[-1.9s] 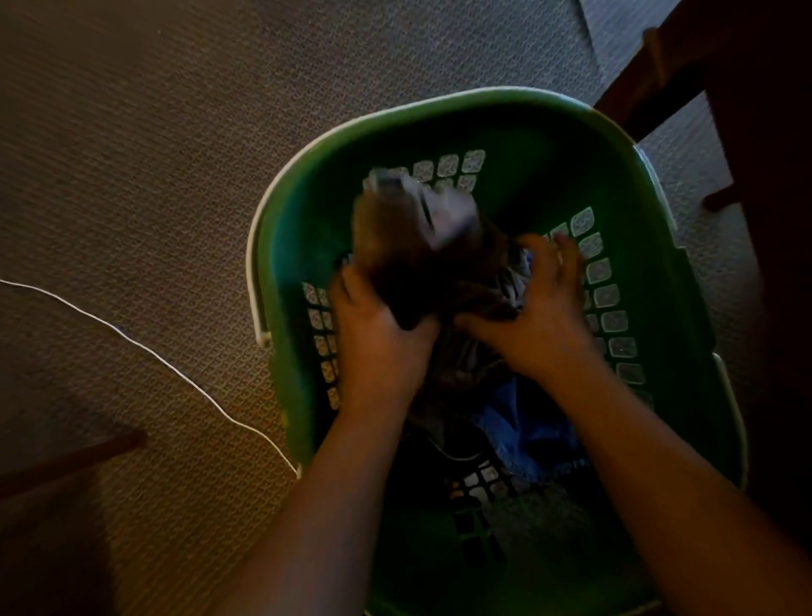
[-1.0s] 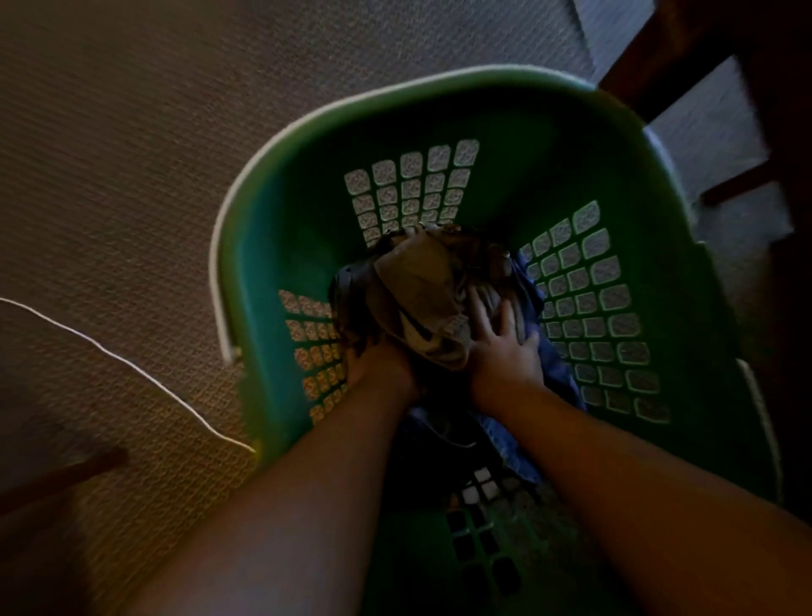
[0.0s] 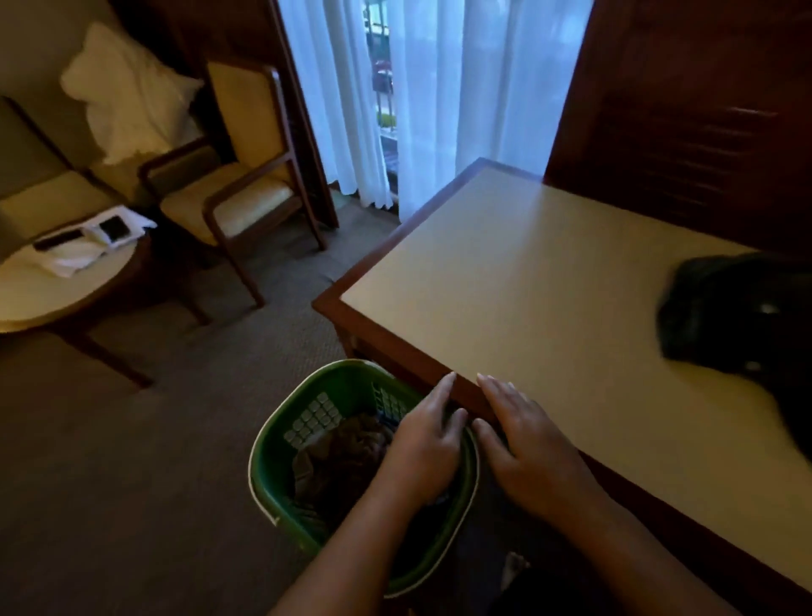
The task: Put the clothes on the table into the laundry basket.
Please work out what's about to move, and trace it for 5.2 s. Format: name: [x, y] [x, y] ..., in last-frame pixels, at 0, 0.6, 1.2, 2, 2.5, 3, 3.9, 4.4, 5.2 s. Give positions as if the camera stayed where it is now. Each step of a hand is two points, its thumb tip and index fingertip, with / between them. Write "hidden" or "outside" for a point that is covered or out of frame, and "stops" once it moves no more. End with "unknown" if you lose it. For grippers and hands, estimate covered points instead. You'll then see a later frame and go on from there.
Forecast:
dark buttoned denim garment: [742, 330] [742, 330] outside outside [766, 392] [523, 416] [320, 444] [348, 458] [355, 464]
left hand: [465, 409]/[453, 366] outside/[796, 314] [808, 362]/[777, 368] [811, 409]/outside [690, 333]/[714, 354] [452, 375]/[476, 378] [329, 479]/[304, 450] [380, 542]/[348, 503] [397, 584]/[366, 544]
right hand: [475, 419]/[479, 368] outside outside outside [806, 392]/[788, 347] [575, 427]/[535, 371] [359, 463]/[358, 419] [412, 511]/[425, 473] [422, 582]/[429, 534]

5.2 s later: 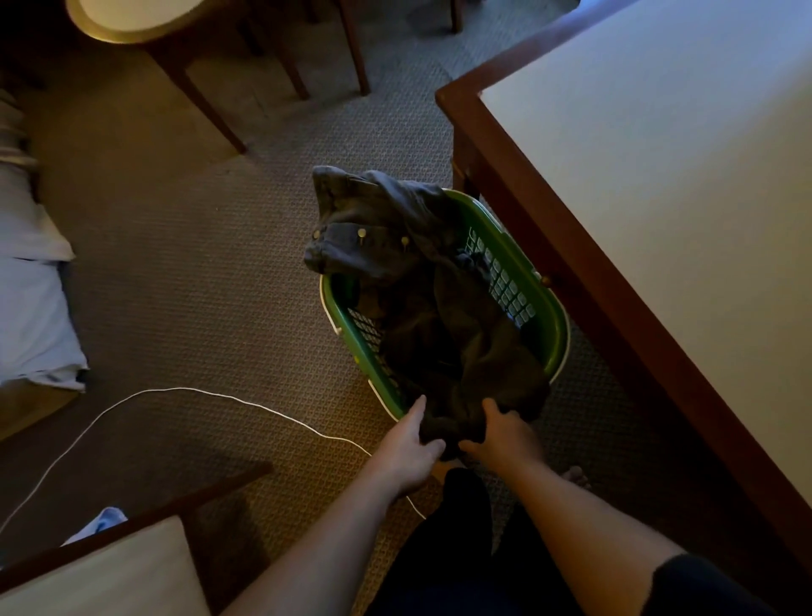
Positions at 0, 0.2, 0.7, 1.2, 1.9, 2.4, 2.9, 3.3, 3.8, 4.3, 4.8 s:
dark buttoned denim garment: [431, 311] [432, 312] [417, 299] [420, 297] [420, 297] [420, 297] [404, 279] [438, 317] [446, 334] [442, 328] [439, 319]
left hand: [443, 442]/[421, 391] [442, 440]/[422, 391] [418, 421]/[403, 383] [413, 392]/[393, 352] [402, 290]/[377, 241] [357, 258]/[325, 237] [357, 251]/[317, 231] [420, 327]/[381, 287] [437, 348]/[407, 312] [439, 345]/[404, 308] [411, 322]/[388, 281]
right hand: [463, 441]/[485, 404] [477, 425]/[477, 419] [491, 319]/[495, 304] [453, 363]/[458, 330] [438, 289]/[433, 236] [395, 214]/[396, 183] [384, 219]/[387, 179] [450, 325]/[424, 267] [456, 324]/[422, 283] [449, 327]/[419, 279] [454, 318]/[451, 286]

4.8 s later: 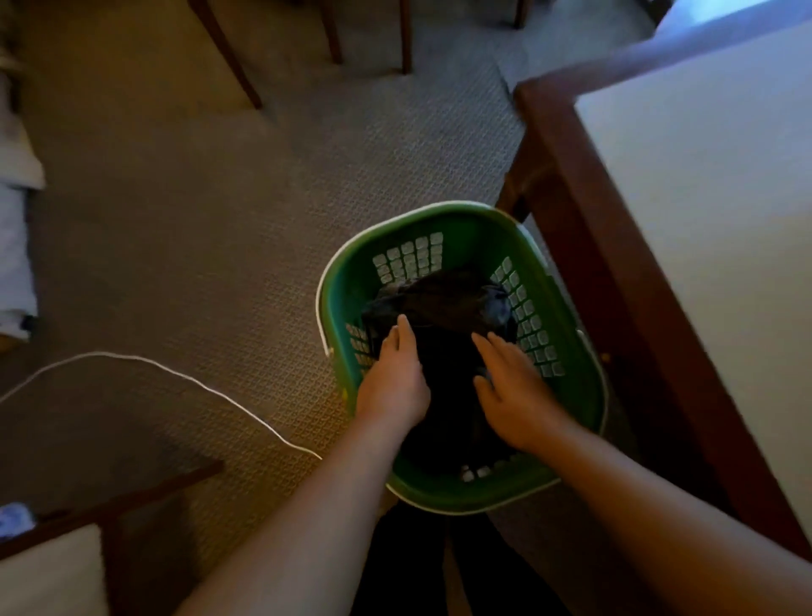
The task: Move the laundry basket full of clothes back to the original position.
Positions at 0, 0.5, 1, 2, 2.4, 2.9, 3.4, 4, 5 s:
green laundry basket: [457, 356] [457, 356] [455, 360] [357, 405] [286, 372] [247, 256] [242, 89] outside outside
left hand: [418, 366]/[400, 309] [419, 325]/[423, 272] [407, 259]/[397, 221] [236, 294]/[225, 286] [89, 335]/[63, 317] [54, 220]/[36, 200] [83, 3]/outside outside outside
right hand: [473, 374]/[476, 331] [501, 360]/[527, 333] [515, 439]/[566, 471] [508, 475]/[502, 488] [443, 393]/[473, 378] [392, 283]/[422, 260] [365, 129]/[392, 119] [436, 33]/[456, 31] [463, 9]/[465, 23]

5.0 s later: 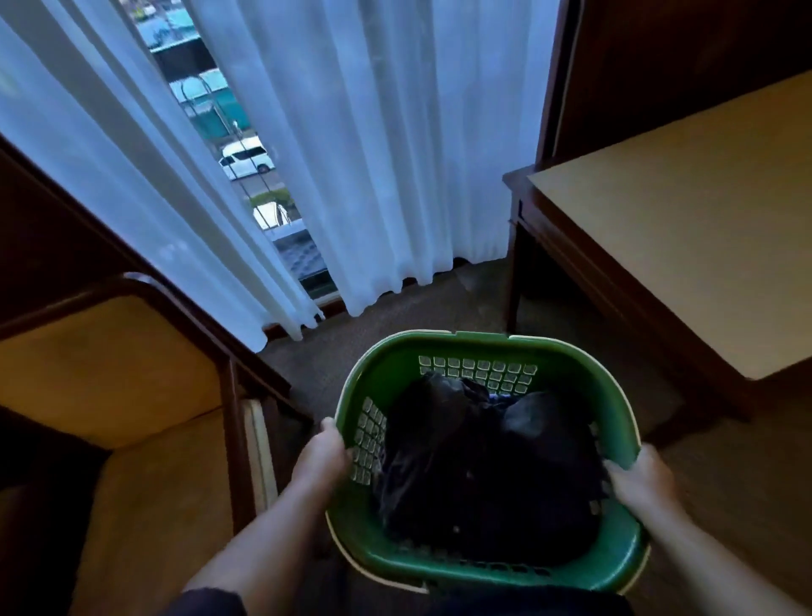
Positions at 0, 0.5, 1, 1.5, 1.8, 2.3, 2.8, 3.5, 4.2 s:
green laundry basket: [486, 464] [490, 401] [470, 373] [520, 366] [537, 368] stops
left hand: [350, 448]/[334, 428] [390, 346]/[383, 333] [421, 297]/[422, 289] [474, 292]/[476, 291] [476, 314]/[484, 310] [468, 335]/[492, 318] [454, 376]/[485, 364] [449, 366]/[484, 362] [454, 359]/[466, 368]
right hand: [607, 465]/[625, 464] [600, 456]/[615, 464] [534, 462]/[549, 471] [588, 455]/[586, 457] [580, 450]/[615, 457] [514, 414]/[549, 423] [480, 404]/[510, 410] [485, 432]/[512, 420] [494, 437]/[499, 430]

